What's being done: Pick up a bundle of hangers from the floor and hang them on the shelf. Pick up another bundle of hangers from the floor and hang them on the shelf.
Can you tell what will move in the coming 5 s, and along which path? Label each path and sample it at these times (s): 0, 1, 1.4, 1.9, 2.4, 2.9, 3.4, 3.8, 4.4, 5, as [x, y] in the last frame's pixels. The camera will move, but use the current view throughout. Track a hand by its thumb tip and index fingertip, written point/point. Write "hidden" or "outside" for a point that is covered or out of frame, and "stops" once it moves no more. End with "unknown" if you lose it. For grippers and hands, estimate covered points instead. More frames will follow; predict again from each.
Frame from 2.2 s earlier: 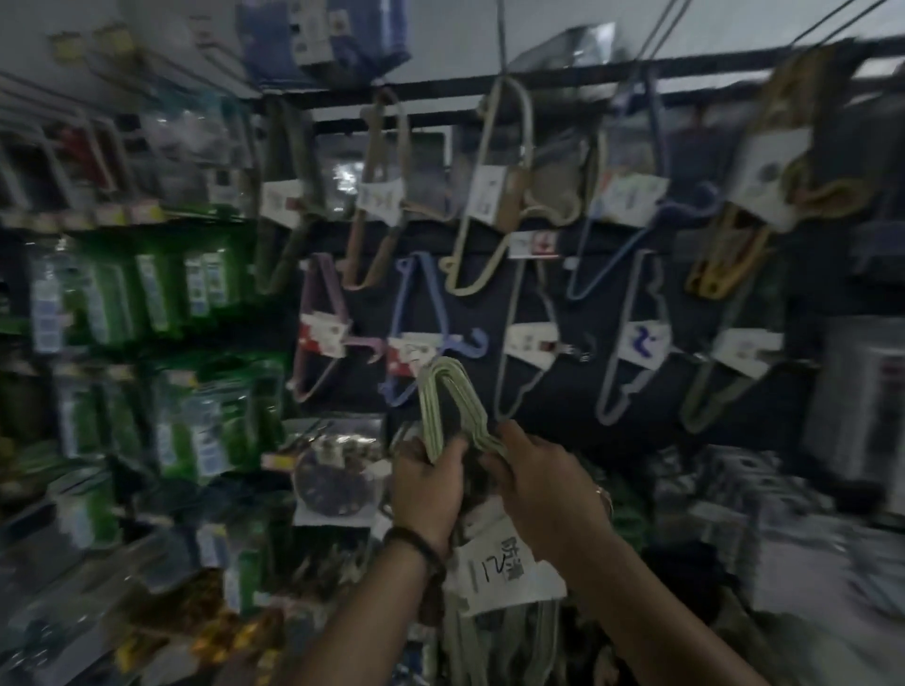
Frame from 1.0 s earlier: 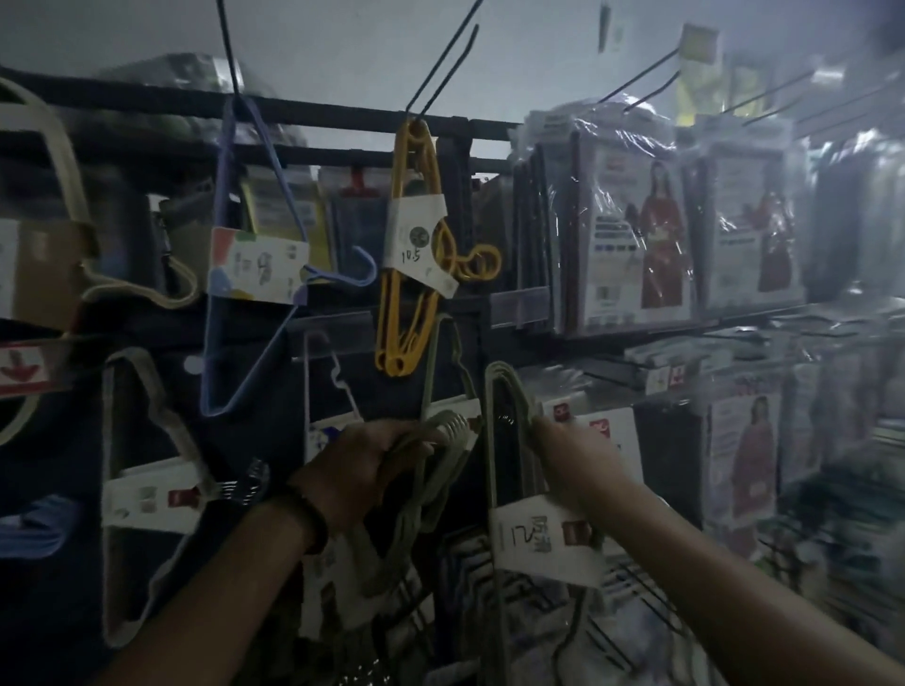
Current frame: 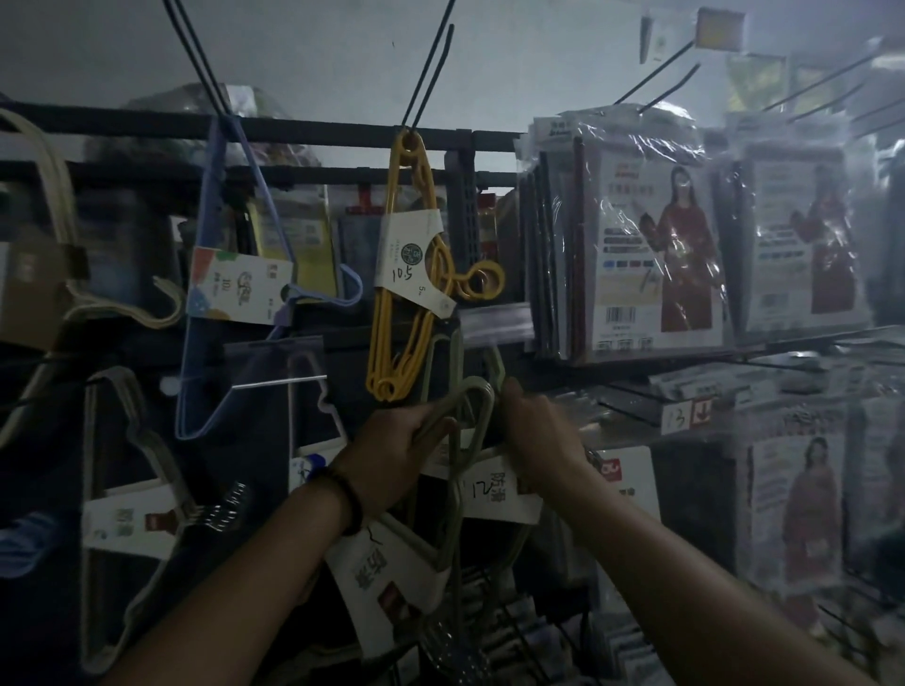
green hanger bundle with marked white label: [495, 488] [456, 454] [454, 444] [454, 444] [454, 444] hidden hidden hidden hidden hidden
green hanger bundle with marked white label: [385, 574] [388, 586] [460, 541] [495, 510] [500, 498] [472, 464] [462, 465] [446, 493] hidden hidden
left hand: [453, 416]/[469, 406] [389, 419]/[402, 443] [438, 390]/[444, 415] [466, 456]/[450, 387] [471, 452]/[459, 380] [456, 496]/[442, 431] [442, 511]/[425, 487] outside unknown
right hand: [501, 412]/[504, 402] [474, 398]/[481, 429] [479, 456]/[481, 449] [513, 427]/[524, 425] [516, 416]/[523, 413] [491, 408]/[490, 403] [474, 421]/[490, 400] outside unknown

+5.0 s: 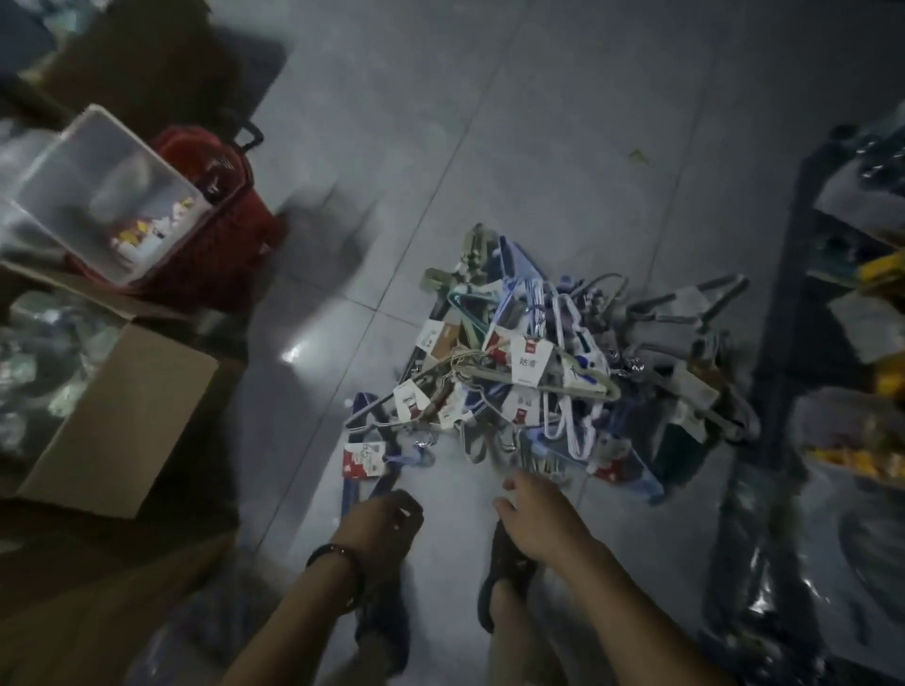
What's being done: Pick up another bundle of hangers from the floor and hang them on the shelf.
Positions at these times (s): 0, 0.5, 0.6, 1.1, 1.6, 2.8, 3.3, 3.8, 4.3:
green hanger bundle with white label: [530, 362] [527, 363] [527, 363] [491, 369] [360, 451] [327, 445] [323, 348] hidden hidden
beige hanger bundle with white label: [410, 399] [410, 399] [410, 399] [410, 399] [410, 399] [369, 386] [423, 305] hidden hidden
left hand: [415, 514]/[422, 515] [477, 426]/[479, 430] [480, 434]/[482, 438] [465, 411]/[463, 415] [364, 451]/[363, 449] [281, 423]/[326, 431] [352, 355]/[366, 314] unknown
right hand: [495, 496]/[505, 486] [527, 392]/[549, 330] [526, 396]/[542, 329] [487, 401]/[517, 346] [415, 422]/[420, 410] [433, 385]/[414, 385] [603, 283]/[527, 223] unknown

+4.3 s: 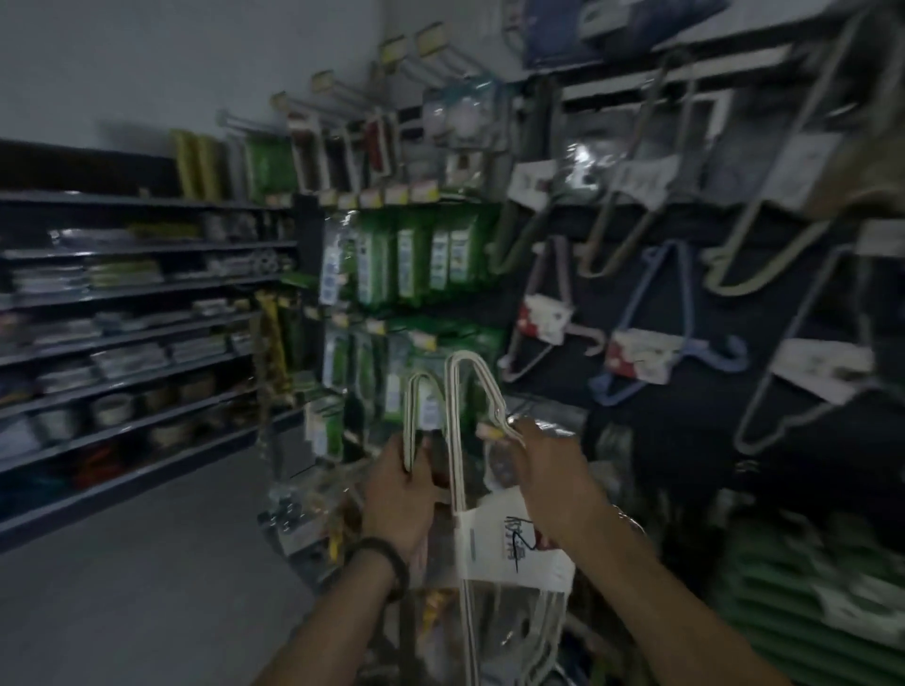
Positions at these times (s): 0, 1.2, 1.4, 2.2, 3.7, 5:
green hanger bundle with white label: [437, 545] [710, 402] [725, 400] [749, 400] outside outside
beige hanger bundle with white label: [512, 540] [851, 405] [863, 402] [851, 395] [823, 371] [823, 371]
left hand: [426, 437]/[434, 447] [797, 339]/[814, 325] [810, 337]/[830, 326] [812, 325]/[808, 343] outside outside
right hand: [512, 437]/[509, 432] [891, 344]/[897, 317] [887, 347]/[899, 323] [863, 340]/[873, 329] outside outside

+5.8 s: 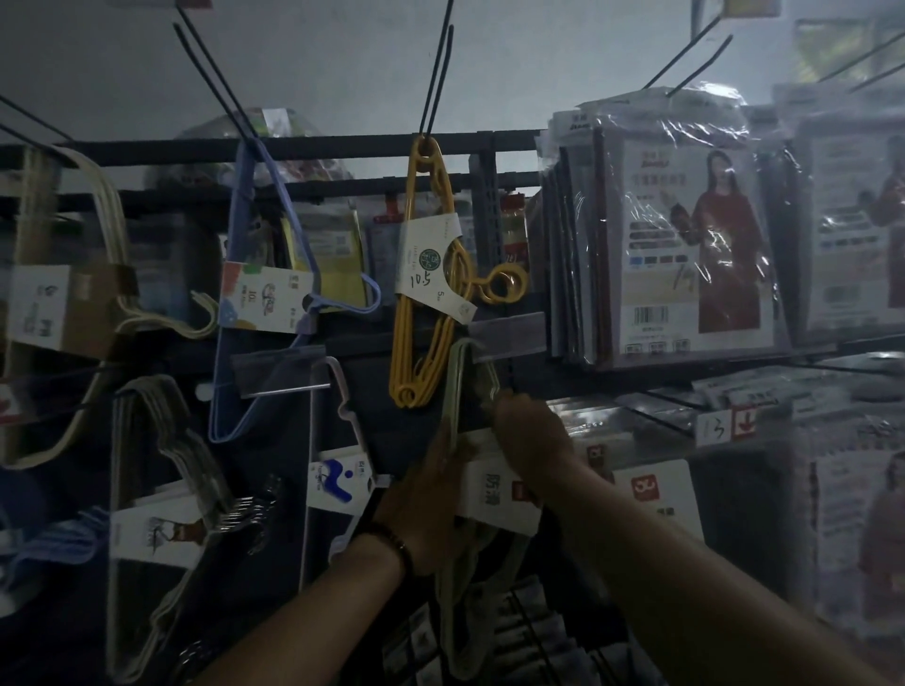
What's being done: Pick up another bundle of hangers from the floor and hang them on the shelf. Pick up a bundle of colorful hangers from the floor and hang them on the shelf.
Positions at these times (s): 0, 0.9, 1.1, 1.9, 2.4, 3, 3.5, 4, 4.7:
left hand: [480, 519]/[477, 432] outside outside unknown
right hand: [493, 404]/[507, 411] [284, 676]/[298, 645] outside unknown

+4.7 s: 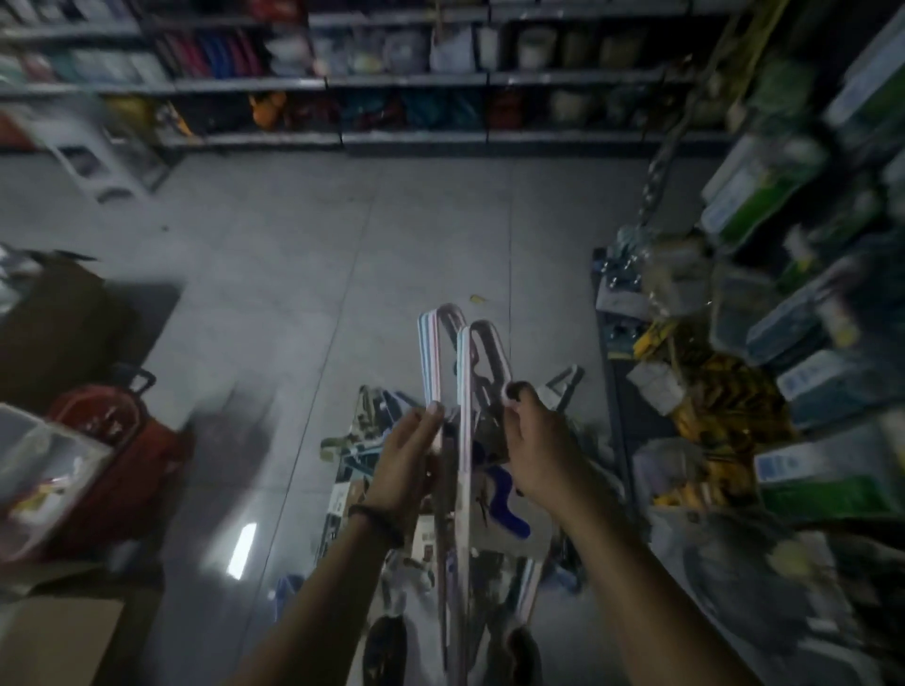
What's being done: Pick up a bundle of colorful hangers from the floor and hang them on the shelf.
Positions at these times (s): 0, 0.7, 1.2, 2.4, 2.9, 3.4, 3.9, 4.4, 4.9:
pastel pink and blue hanger bundle: [503, 509] outside hidden hidden hidden hidden hidden hidden hidden
pastel pink and blue hanger bundle: [447, 488] [538, 519] hidden hidden hidden hidden hidden hidden hidden
left hand: [450, 408]/[453, 425] [613, 380]/[638, 394] unknown
right hand: [503, 403]/[496, 403] outside unknown

